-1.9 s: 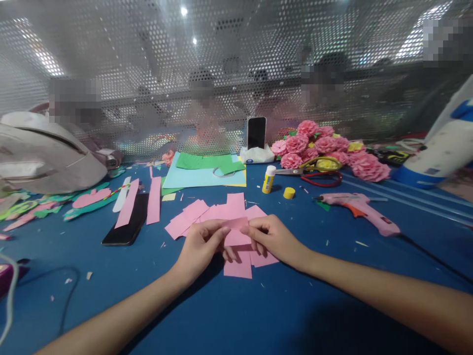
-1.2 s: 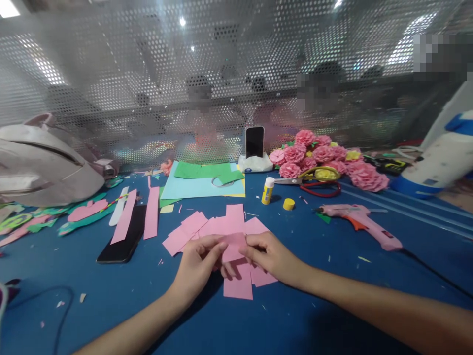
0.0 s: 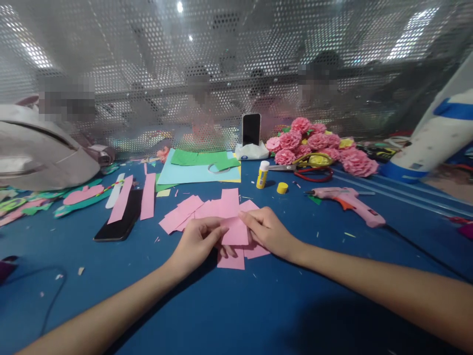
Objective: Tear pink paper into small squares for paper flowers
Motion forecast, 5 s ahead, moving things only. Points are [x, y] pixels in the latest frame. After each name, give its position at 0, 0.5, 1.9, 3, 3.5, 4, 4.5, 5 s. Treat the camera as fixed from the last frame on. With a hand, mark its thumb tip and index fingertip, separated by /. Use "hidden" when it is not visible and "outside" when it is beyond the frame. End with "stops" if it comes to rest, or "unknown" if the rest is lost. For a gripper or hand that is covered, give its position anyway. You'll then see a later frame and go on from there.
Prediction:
small pink paper rectangle: [234, 232] [230, 226] [231, 231] [231, 222] [232, 219] [233, 222] [233, 221] [236, 227]
left hand: [232, 226]/[230, 238] [228, 220]/[225, 230] [238, 241]/[231, 240] [225, 221]/[222, 227] [228, 224]/[223, 224] [231, 224]/[225, 229] [228, 223]/[220, 233] [233, 227]/[223, 238]
right hand: [237, 213]/[257, 239] [230, 223]/[251, 240] [226, 253]/[234, 240] [240, 209]/[247, 207] [234, 221]/[231, 212] [233, 222]/[235, 219] [238, 211]/[242, 218] [237, 211]/[245, 219]

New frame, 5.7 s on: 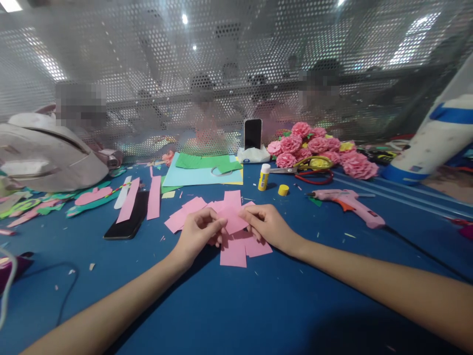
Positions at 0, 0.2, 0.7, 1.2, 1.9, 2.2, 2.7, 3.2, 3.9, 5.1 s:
small pink paper rectangle: [234, 220] [233, 224] [234, 230] [229, 216] [227, 201] [226, 202] [227, 203] [225, 204] [222, 205] [230, 224]
left hand: [229, 218]/[220, 226] [232, 221]/[224, 222] [234, 226]/[223, 222] [228, 214]/[227, 212] [226, 203]/[219, 186] [226, 204]/[219, 186] [227, 205]/[224, 189] [225, 204]/[226, 196] [220, 202]/[224, 192] [235, 216]/[229, 216]
right hand: [238, 212]/[252, 231] [238, 218]/[254, 238] [239, 220]/[236, 220] [228, 224]/[232, 212] [224, 209]/[225, 194] [224, 212]/[224, 196] [224, 214]/[225, 196] [223, 213]/[229, 199] [226, 204]/[231, 204] [234, 208]/[232, 209]

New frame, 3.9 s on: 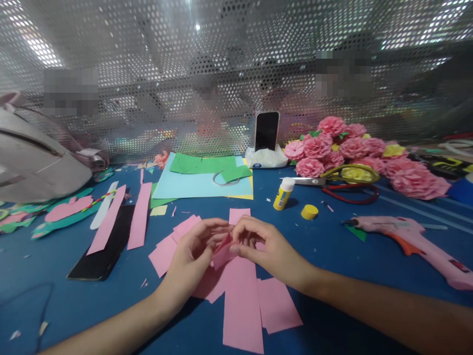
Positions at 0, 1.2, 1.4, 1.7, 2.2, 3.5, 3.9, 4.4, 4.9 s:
small pink paper rectangle: [224, 249] hidden outside [237, 335] [240, 322] [237, 308] [233, 294] [232, 295] [229, 285]
left hand: [221, 243]/[228, 226] [244, 286]/[236, 280] [250, 305]/[239, 296] [240, 285]/[234, 292] [237, 287]/[233, 304] [230, 270]/[223, 280] [229, 269]/[215, 279] [228, 266]/[213, 280] [228, 265]/[218, 273]
right hand: [230, 247]/[238, 247] [245, 280]/[241, 278] [245, 303]/[253, 309] [236, 284]/[243, 293] [240, 288]/[246, 298] [237, 268]/[245, 270] [239, 267]/[254, 265] [240, 261]/[257, 264] [241, 262]/[258, 264]

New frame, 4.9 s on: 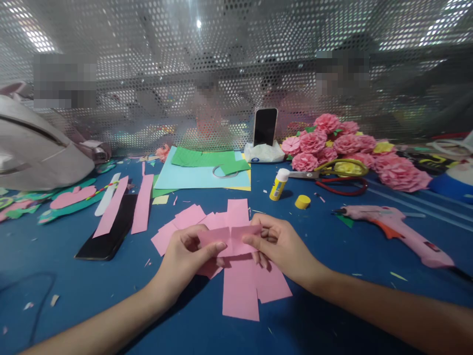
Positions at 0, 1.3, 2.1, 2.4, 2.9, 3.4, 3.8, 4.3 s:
small pink paper rectangle: [230, 242] [233, 253] [182, 224] [167, 236] stops
long wide pink paper strip: [239, 266] [239, 266] [239, 266] [239, 266] [257, 261] [266, 226] [275, 249] [265, 253]
left hand: [228, 241]/[218, 249] [231, 248]/[237, 262] [194, 209]/[204, 201] [242, 237]/[248, 194] [238, 219]/[244, 212] [216, 203]/[214, 191] [230, 236]/[221, 216] [225, 231]/[221, 223]
right hand: [239, 239]/[255, 242] [235, 257]/[251, 259] [263, 215]/[256, 231] [269, 210]/[259, 227] [274, 205]/[264, 220] [253, 231]/[252, 226] [255, 232]/[247, 220] [253, 235]/[251, 203]

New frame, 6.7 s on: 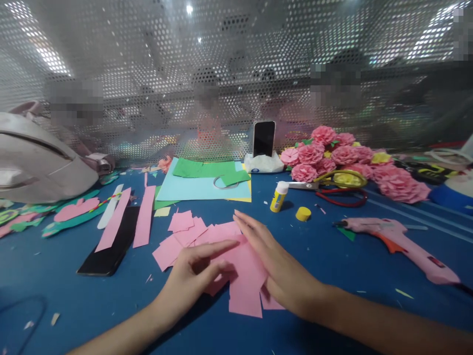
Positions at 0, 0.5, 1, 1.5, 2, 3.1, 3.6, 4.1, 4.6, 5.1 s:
long wide pink paper strip: [242, 256] [238, 256] [232, 250] [235, 252] [236, 251] [230, 240] [232, 244] [234, 248] [237, 255] [232, 257]
left hand: [229, 257]/[238, 244] [228, 259]/[231, 233] [222, 246]/[220, 225] [219, 244]/[229, 239] [222, 247]/[229, 257] [215, 235]/[217, 249] [219, 240]/[219, 256] [224, 253]/[224, 247] [228, 257]/[220, 247] [213, 241]/[210, 246]
right hand: [265, 269]/[237, 218] [240, 279]/[238, 213] [244, 246]/[243, 235] [245, 244]/[249, 238] [250, 232]/[255, 242] [247, 239]/[264, 259] [246, 241]/[254, 257] [254, 235]/[255, 266] [263, 241]/[244, 239] [253, 250]/[251, 235]

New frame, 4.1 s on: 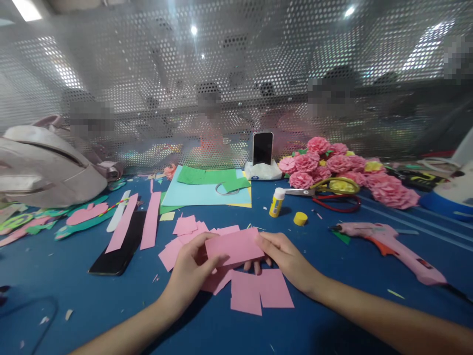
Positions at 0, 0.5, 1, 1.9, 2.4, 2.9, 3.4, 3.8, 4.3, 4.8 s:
long wide pink paper strip: [234, 248] [237, 253] [233, 256] [256, 304] [256, 315] [250, 314] [250, 314] [244, 303] [240, 296] [236, 284]
left hand: [225, 252]/[225, 248] [229, 256]/[221, 247] [216, 241]/[213, 247] [189, 222]/[225, 245] [245, 294]/[238, 312] [240, 296]/[237, 318] [241, 296]/[236, 316] [238, 284]/[234, 302] [238, 286]/[220, 294] [232, 266]/[213, 280]
right hand: [252, 235]/[253, 264] [260, 239]/[243, 238] [252, 248]/[250, 236] [255, 283]/[270, 295] [245, 292]/[260, 310] [247, 294]/[252, 308] [245, 295]/[249, 307] [245, 293]/[247, 297] [243, 287]/[258, 288] [243, 258]/[260, 270]

